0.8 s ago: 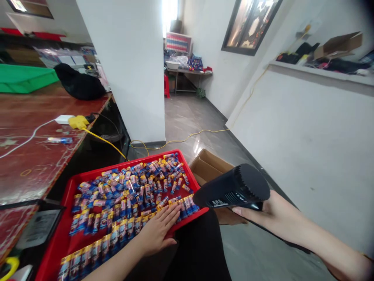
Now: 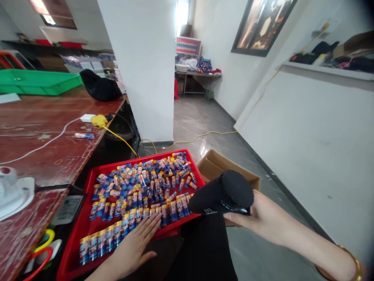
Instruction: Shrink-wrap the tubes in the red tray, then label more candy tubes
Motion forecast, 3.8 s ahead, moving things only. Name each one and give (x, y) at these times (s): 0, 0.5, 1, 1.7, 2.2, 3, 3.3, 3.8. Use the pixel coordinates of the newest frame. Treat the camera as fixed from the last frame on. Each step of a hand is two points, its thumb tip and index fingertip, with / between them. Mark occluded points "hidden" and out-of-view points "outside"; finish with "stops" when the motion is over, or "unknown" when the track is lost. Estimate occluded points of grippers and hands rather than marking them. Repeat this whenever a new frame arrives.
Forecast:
black heat gun: (226, 195) (224, 191) (197, 189) (180, 199) (170, 193) (124, 209) (106, 215) (174, 195)
left hand: (155, 251)/(163, 223) (158, 246)/(160, 219) (178, 251)/(177, 218) (130, 241)/(121, 218) (168, 238)/(150, 216) outside (102, 250)/(80, 251) (114, 217)/(107, 213)
right hand: (226, 215)/(225, 208) (224, 211)/(221, 203) (199, 211)/(195, 199) (180, 219)/(174, 208) (169, 217)/(169, 208) unknown

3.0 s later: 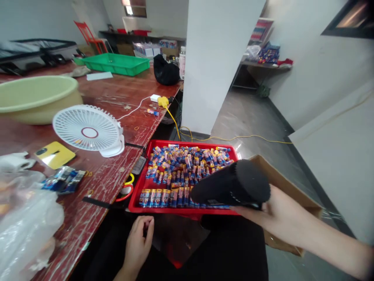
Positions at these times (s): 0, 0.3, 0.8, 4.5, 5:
black heat gun: (200, 176) (186, 175) (238, 182) hidden hidden
left hand: (152, 222)/(152, 220) (157, 200)/(143, 194) (165, 180)/(159, 175) (244, 207)/(251, 196) (232, 170)/(230, 165)

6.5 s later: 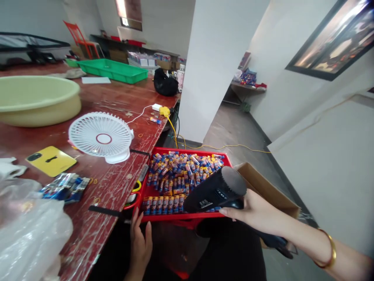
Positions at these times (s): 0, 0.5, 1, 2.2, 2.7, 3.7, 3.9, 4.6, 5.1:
black heat gun: (219, 191) (187, 191) (206, 181) (327, 182) (325, 182) (326, 187) (313, 188) (298, 189) (291, 189)
blue candy tube with yellow cap: hidden hidden hidden (236, 194) (235, 183) hidden hidden hidden hidden
left hand: (148, 224)/(143, 211) (139, 228)/(135, 216) (140, 227)/(136, 216) (238, 198)/(236, 195) (228, 188)/(232, 191) (237, 212)/(243, 197) (211, 207)/(220, 195) (226, 223)/(234, 205) (198, 226)/(208, 207)
right hand: (220, 210)/(217, 197) (191, 212)/(186, 196) (211, 203)/(203, 186) (322, 194)/(313, 189) (323, 195)/(312, 190) (322, 198)/(312, 196) (314, 200)/(306, 198) (298, 201)/(288, 198) (291, 203)/(282, 199)

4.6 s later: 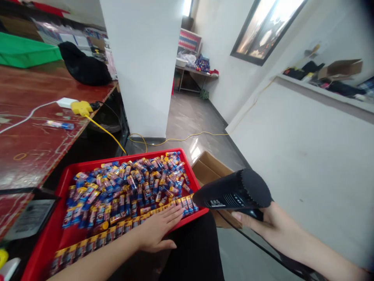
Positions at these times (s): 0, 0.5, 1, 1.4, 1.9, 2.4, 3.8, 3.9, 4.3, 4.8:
black heat gun: (237, 192) (229, 196) (203, 209) (179, 213) (163, 215) (126, 227) (157, 204) (164, 194) (154, 185) (216, 181)
left hand: (174, 250)/(186, 218) (141, 269)/(154, 233) outside/(160, 262) (100, 280)/(94, 257) (152, 240)/(115, 236) outside (93, 219)/(67, 218) (100, 234)/(77, 231) (123, 238)/(107, 228) (135, 222)/(112, 213)
right hand: (236, 211)/(229, 204) (229, 217)/(223, 209) (202, 234)/(203, 233) (178, 241)/(179, 233) (158, 257)/(157, 231) (126, 269)/(122, 245) (155, 238)/(150, 213) (157, 229)/(153, 206) (151, 213)/(149, 197) (210, 204)/(206, 192)

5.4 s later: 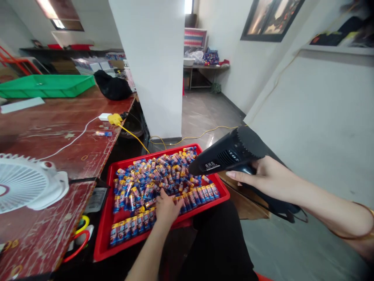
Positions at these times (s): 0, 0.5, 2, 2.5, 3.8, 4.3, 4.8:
black heat gun: (233, 155) (258, 162) (264, 150) (269, 145) (263, 153) (256, 170) (224, 179)
left hand: (178, 196)/(159, 188) (180, 171)/(174, 170) (219, 192)/(206, 179) (199, 164)/(193, 159) (182, 191)/(180, 190) unknown
right hand: (228, 173)/(223, 164) (255, 179)/(247, 170) (260, 166)/(250, 158) (263, 159)/(256, 152) (260, 170)/(253, 161) (258, 184)/(252, 181) (227, 192)/(225, 184)

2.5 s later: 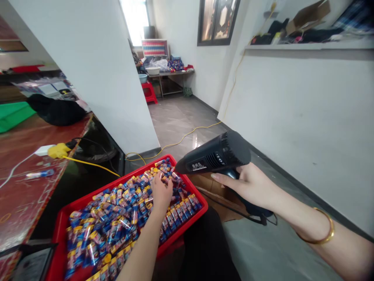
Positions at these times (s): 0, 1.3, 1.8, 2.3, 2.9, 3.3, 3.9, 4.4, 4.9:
black heat gun: (219, 155) (216, 165) (215, 183) (180, 207) (149, 239) (125, 254) outside (98, 268) (186, 186)
left hand: (171, 182)/(164, 176) (153, 221)/(153, 220) unknown
right hand: (215, 174)/(210, 165) (216, 187)/(210, 175) (217, 203)/(215, 197) (181, 228)/(184, 211) (145, 271)/(159, 253) outside outside outside/(102, 267) (187, 208)/(189, 193)

